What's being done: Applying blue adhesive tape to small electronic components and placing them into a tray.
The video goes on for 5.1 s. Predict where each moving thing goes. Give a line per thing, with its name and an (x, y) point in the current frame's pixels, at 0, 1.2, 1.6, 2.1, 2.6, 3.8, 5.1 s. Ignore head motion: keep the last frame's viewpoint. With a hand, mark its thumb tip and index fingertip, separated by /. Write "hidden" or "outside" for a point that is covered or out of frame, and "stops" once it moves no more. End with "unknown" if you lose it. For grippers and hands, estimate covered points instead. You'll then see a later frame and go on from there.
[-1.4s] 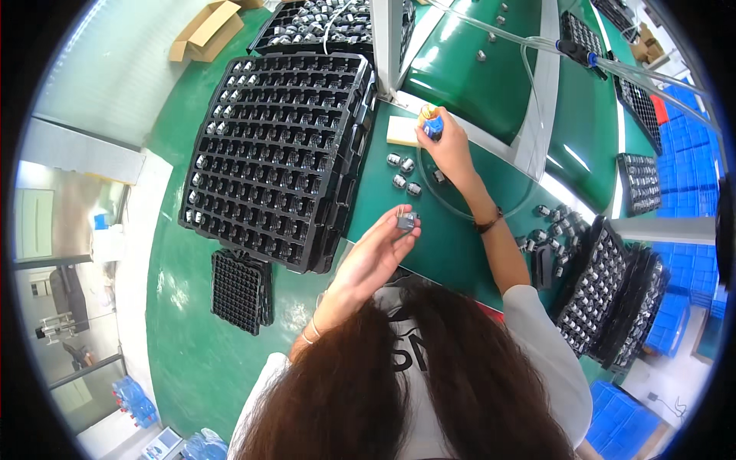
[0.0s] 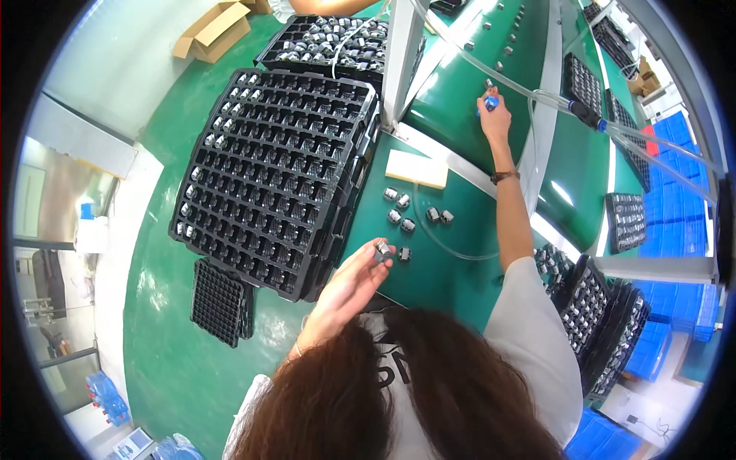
blue and orange handheld tool: (490, 101) (439, 180) (438, 157) (427, 159) (478, 114) (434, 225) (427, 159)
small black and silver component: hidden hidden hidden (249, 79) (349, 217) (407, 229) hidden
left hand: (367, 249)/(382, 242) (386, 218)/(385, 196) (273, 111)/(266, 101) (253, 82)/(247, 84) (330, 210)/(352, 209) (405, 237)/(404, 215) (253, 62)/(252, 63)
right hand: (478, 99)/(491, 96) (424, 181)/(424, 175) (420, 165)/(433, 152) (432, 196)/(457, 172) (462, 109)/(471, 107) (422, 221)/(415, 213) (426, 185)/(453, 160)

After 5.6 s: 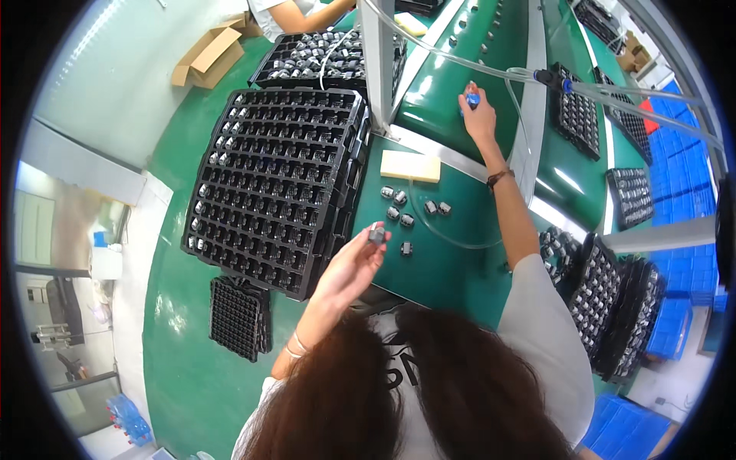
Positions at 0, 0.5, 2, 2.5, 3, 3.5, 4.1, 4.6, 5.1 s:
blue and orange handheld tool: (473, 99) (462, 129) (421, 163) stops
black tray filled with components: (576, 110) (576, 110) (576, 110) (576, 110) (576, 110) (576, 110) (576, 110) (591, 159) (590, 173)
small black and silver component: (376, 236) (398, 201) hidden hidden hidden hidden hidden hidden hidden
left hand: (361, 231)/(378, 226) (391, 211)/(398, 199) (241, 169)/(232, 139) (87, 282)/(46, 225) (107, 245)/(70, 189) (145, 249)/(109, 186) (439, 244)/(443, 218) (561, 147)/(544, 137) (559, 139)/(558, 157)
right hand: (459, 98)/(470, 92) (457, 122)/(458, 116) (407, 170)/(424, 160) (424, 231)/(449, 201) unknown

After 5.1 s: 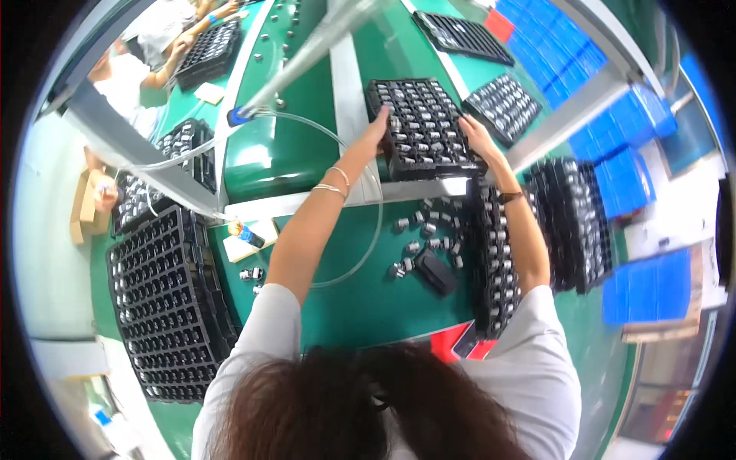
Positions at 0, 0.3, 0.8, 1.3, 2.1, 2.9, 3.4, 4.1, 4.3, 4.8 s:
blue and orange handheld tool: (246, 235) (246, 235) (246, 235) (246, 235) (252, 225) (253, 227) (250, 233) (282, 130) (287, 124) (256, 264)
black tray filled with components: (421, 127) (450, 180) (527, 262) (518, 260) (467, 298) stops
small black and silver component: hidden hidden hidden hidden hidden hidden (173, 333) (252, 306) (257, 299) (250, 278)
left hand: (386, 110)/(398, 125) (407, 163)/(403, 164) (503, 255)/(490, 246) (499, 265)/(485, 256) (209, 355)/(212, 352) (126, 295)/(125, 294) (161, 331)/(169, 329) (245, 315)/(249, 298) (248, 305)/(253, 289) (246, 289)/(244, 275)
right hand: (458, 123)/(459, 119) (499, 174)/(495, 160) (566, 270)/(566, 253) (557, 275)/(563, 259) (251, 235)/(253, 209) (248, 224)/(252, 209) (249, 251)/(252, 214) (268, 137)/(277, 124) (274, 133)/(284, 119) (248, 252)/(242, 252)

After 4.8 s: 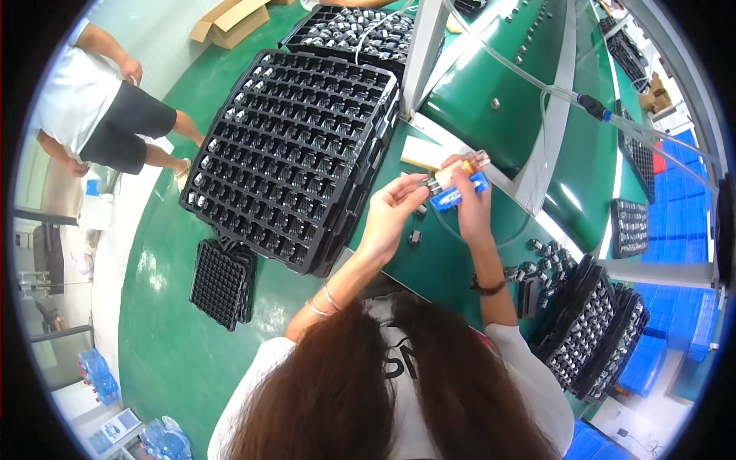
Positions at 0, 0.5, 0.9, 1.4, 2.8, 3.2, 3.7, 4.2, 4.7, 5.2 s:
blue and orange handheld tool: (459, 182) (441, 191) (454, 149) (444, 149) (467, 178) (459, 198) (451, 205) (445, 207) (454, 149) (445, 149)
small black and silver component: (432, 185) (414, 191) hidden hidden hidden hidden hidden hidden hidden hidden
small black and silver component: hidden hidden hidden (258, 82) (439, 182) (434, 200) (427, 209) (421, 210) hidden hidden
left hand: (423, 190)/(425, 178) (411, 207)/(409, 189) (269, 89)/(262, 83) (261, 83)/(256, 82) (430, 189)/(435, 176) (428, 209)/(429, 191) (420, 215)/(421, 200) (421, 218)/(421, 201) (269, 99)/(262, 89) (245, 119)/(238, 113)
right hand: (460, 168)/(450, 162) (436, 180)/(433, 175) (439, 148)/(450, 140) (431, 174)/(460, 153) (466, 165)/(457, 157) (451, 190)/(443, 181) (445, 197)/(440, 187) (439, 200)/(433, 190) (437, 151)/(449, 139) (454, 185)/(477, 169)

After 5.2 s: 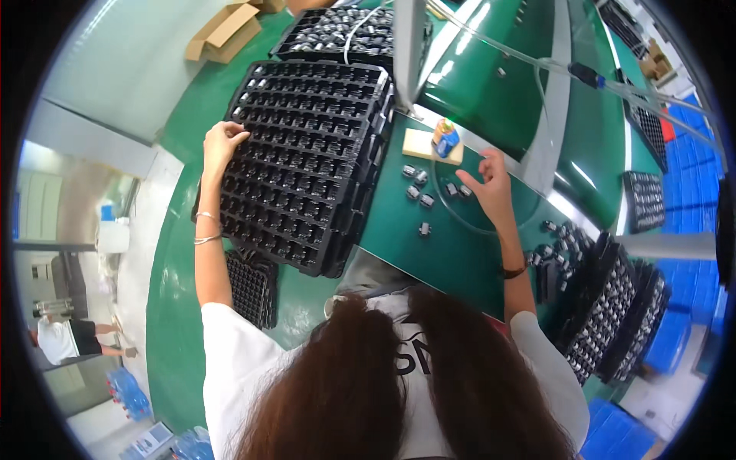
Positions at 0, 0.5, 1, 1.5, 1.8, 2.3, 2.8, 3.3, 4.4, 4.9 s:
blue and orange handheld tool: (445, 138) (451, 139) (498, 83) (511, 87) (471, 160) (459, 188) (455, 140) (443, 138) (495, 98) (457, 182)
small black and silver component: hidden hidden (232, 116) (385, 174) (428, 173) (430, 192) hidden hidden hidden hidden
small black and silver component: hidden hidden hidden hidden hidden hidden hidden hidden (424, 174) (435, 188)
left hand: (244, 133)/(237, 129) (245, 130)/(239, 128) (228, 124)/(226, 125) (373, 176)/(384, 160) (425, 184)/(423, 162) (430, 205)/(428, 180) (265, 98)/(258, 90) (259, 81)/(255, 83) (420, 180)/(426, 168) (432, 196)/(433, 180)
right hand: (459, 174)/(480, 155) (434, 146)/(450, 129) (483, 80)/(493, 75) (494, 83)/(506, 80) (468, 147)/(458, 139) (448, 183)/(442, 171) (437, 139)/(447, 129) (444, 171)/(469, 147) (490, 91)/(492, 90) (450, 175)/(441, 171)

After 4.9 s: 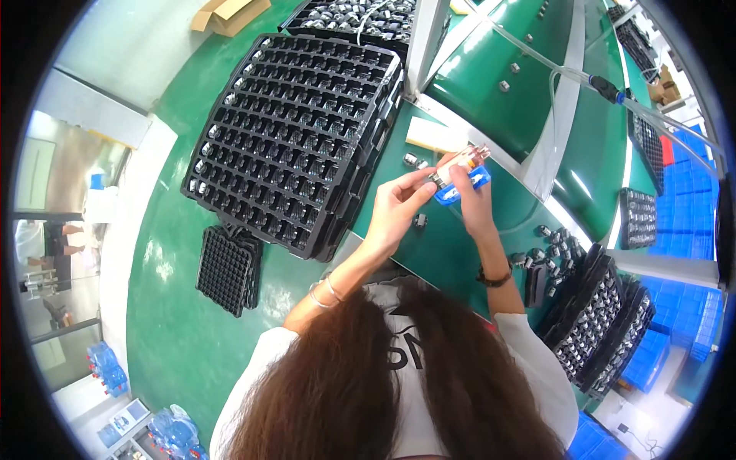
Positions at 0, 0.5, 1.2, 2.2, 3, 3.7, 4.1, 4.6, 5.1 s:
blue and orange handheld tool: (461, 176) (462, 133) (446, 130) (512, 96) (454, 177) (460, 134) (449, 130) (504, 92) (512, 96)
small black and silver component: hidden hidden hidden (429, 163) (430, 180) hidden hidden hidden hidden
small black and silver component: hidden hidden hidden hidden hidden hidden (206, 122) (395, 162) (425, 160)
left hand: (433, 187)/(435, 171) (287, 87)/(286, 76) (235, 58)/(237, 59) (423, 167)/(429, 158) (427, 185)/(428, 170) (223, 125)/(216, 121) (206, 124)/(206, 122) (378, 156)/(393, 152) (422, 168)/(424, 153)
right hand: (454, 167)/(445, 163) (444, 128)/(455, 119) (440, 161)/(466, 141) (502, 89)/(511, 88) (448, 169)/(439, 162) (443, 142)/(466, 124) (447, 159)/(474, 136) (488, 89)/(498, 87) (502, 88)/(506, 89)

